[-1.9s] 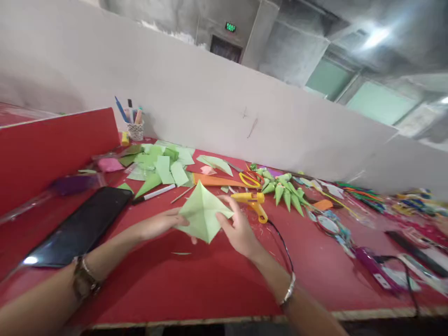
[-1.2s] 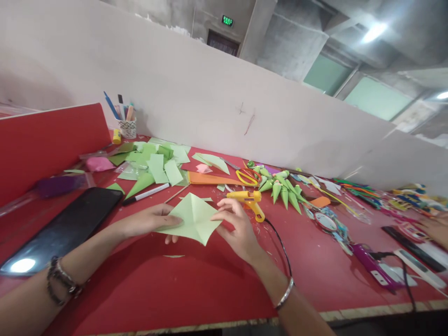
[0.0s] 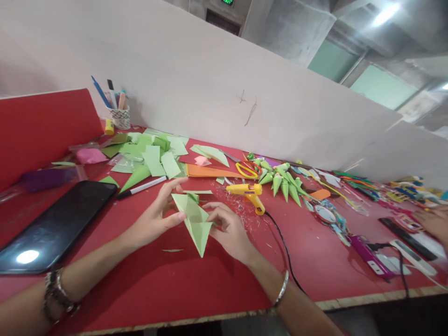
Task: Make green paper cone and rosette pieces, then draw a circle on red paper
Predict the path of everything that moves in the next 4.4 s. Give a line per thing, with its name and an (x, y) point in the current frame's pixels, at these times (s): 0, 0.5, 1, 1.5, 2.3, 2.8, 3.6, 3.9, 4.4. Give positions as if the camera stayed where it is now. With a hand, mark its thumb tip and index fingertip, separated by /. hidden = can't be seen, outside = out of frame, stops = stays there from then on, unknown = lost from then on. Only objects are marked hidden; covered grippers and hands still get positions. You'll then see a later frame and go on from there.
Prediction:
light green folded paper square: (195, 221) (199, 200) (195, 205) (201, 205) (206, 212) (205, 210) (213, 226) (209, 224) (206, 216)
left hand: (187, 210)/(189, 187) (192, 207)/(191, 197) unknown
right hand: (204, 227)/(208, 227) (213, 216)/(218, 219) (211, 215)/(212, 225) (210, 217)/(208, 214) (207, 220)/(204, 224) (205, 223)/(204, 234) (199, 239)/(199, 233) (199, 235)/(200, 231) (204, 225)/(202, 234)

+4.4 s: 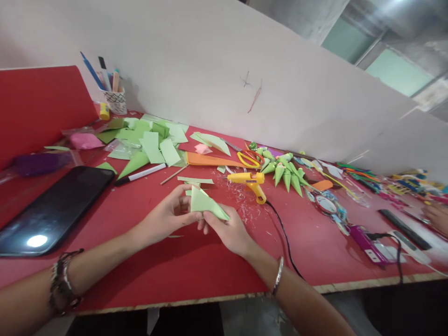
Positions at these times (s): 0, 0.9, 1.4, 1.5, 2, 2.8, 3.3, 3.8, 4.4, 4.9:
light green folded paper square: (205, 203) (201, 216) (205, 212) (206, 212) (213, 212) (208, 220) (213, 213) (208, 216) (199, 209) (202, 209)
left hand: (202, 213)/(202, 192) (199, 211)/(192, 224) (199, 207)/(193, 225) (199, 207)/(190, 231) (200, 209)/(195, 230) (203, 218)/(188, 241) (199, 210)/(190, 232) (203, 229)/(207, 207) (201, 218)/(204, 217) (199, 222)/(204, 221)
right hand: (204, 212)/(201, 221) (204, 212)/(207, 212) (203, 210)/(204, 224) (205, 208)/(205, 223) (213, 204)/(214, 224) (207, 211)/(212, 232) (215, 203)/(220, 224) (210, 205)/(212, 224) (196, 230)/(202, 216) (203, 215)/(200, 215)

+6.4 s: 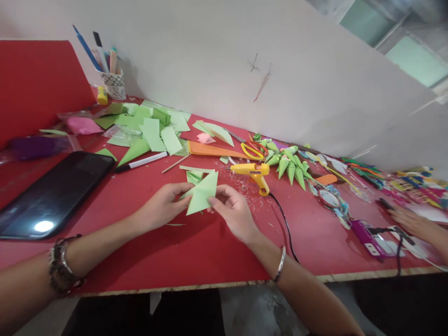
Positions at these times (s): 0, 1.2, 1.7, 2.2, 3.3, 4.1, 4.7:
left hand: (203, 195)/(207, 199) (206, 201)/(199, 213) (205, 198)/(199, 209) (203, 195)/(195, 209) (206, 200)/(202, 212) (200, 194)/(186, 210) (204, 202)/(193, 207)
right hand: (208, 198)/(211, 196) (209, 198)/(218, 204) (209, 197)/(216, 197) (213, 192)/(210, 212) (206, 203)/(213, 222) (209, 201)/(210, 207) (201, 211)/(206, 219)

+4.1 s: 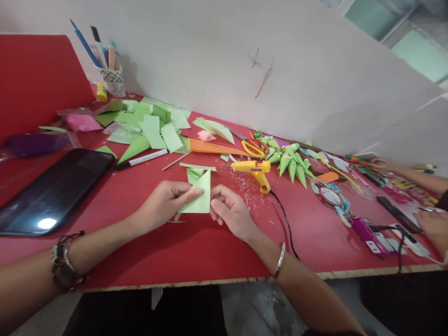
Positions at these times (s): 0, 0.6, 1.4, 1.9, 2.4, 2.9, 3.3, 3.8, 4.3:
light green folded paper square: (200, 194) (199, 191) (206, 208) (203, 199) (201, 193) (201, 189) (194, 188) (193, 202) (196, 210)
left hand: (201, 192)/(186, 208) (204, 200)/(194, 205) (198, 184)/(201, 198) (199, 187)/(200, 185) (197, 180)/(199, 180) (193, 174)/(196, 169) (191, 175)/(200, 170) (198, 182)/(207, 185) (200, 187)/(200, 204)
right hand: (209, 199)/(210, 205) (202, 209)/(207, 216) (208, 203)/(209, 204) (209, 220)/(197, 203) (211, 212)/(204, 189) (209, 204)/(205, 181) (203, 217)/(198, 185) (202, 214)/(196, 198) (205, 205)/(203, 205)

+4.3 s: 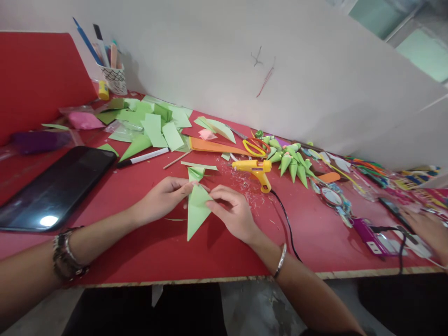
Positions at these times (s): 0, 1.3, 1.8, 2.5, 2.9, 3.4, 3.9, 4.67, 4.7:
light green folded paper square: (197, 208) (199, 197) (199, 202) (196, 193) (194, 195) (193, 190) (195, 187) (206, 181) (205, 182)
left hand: (201, 186)/(201, 202) (197, 191)/(194, 218) (197, 202)/(201, 225) (207, 203)/(200, 220) (208, 207)/(189, 223) (206, 201)/(187, 218) (206, 196)/(190, 212) (170, 214)/(191, 197) (168, 213)/(189, 198)
right hand: (206, 203)/(204, 204) (206, 205)/(207, 207) (206, 202)/(211, 204) (208, 200)/(210, 214) (208, 200)/(213, 217) (210, 198)/(214, 217) (213, 197)/(211, 215) (223, 187)/(217, 205) (219, 189)/(215, 208)

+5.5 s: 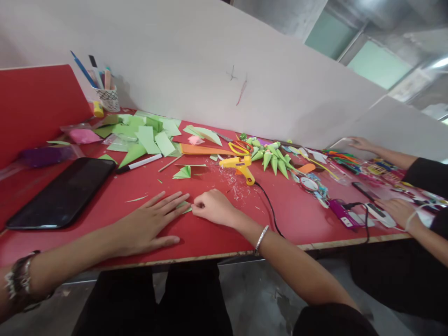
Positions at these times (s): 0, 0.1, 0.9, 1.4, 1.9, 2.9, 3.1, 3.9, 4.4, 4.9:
green folded paper triangle: (183, 173) (183, 173) (184, 176) (192, 182) (199, 191) (204, 202) (206, 203) (199, 197) (180, 176) (177, 174)
light green paper strip: (190, 165) (190, 165) (190, 165) (190, 165) (190, 165) (190, 165) (190, 165) (190, 165) (190, 165) (204, 165)
left hand: (177, 242)/(193, 208) (172, 247)/(191, 212) (170, 247)/(190, 212) (169, 244)/(189, 213) (170, 238)/(186, 215) (171, 215)/(174, 217) (172, 217)/(176, 217) (177, 205)/(176, 205) (175, 204)/(180, 203) (175, 206)/(182, 209)
right hand: (194, 207)/(202, 217) (195, 208)/(202, 216) (185, 176)/(181, 178) (207, 182)/(194, 181) (202, 189)/(203, 192) (212, 208)/(206, 210) (212, 215)/(204, 198) (203, 196)/(205, 202) (184, 167)/(176, 160) (178, 158)/(173, 162)

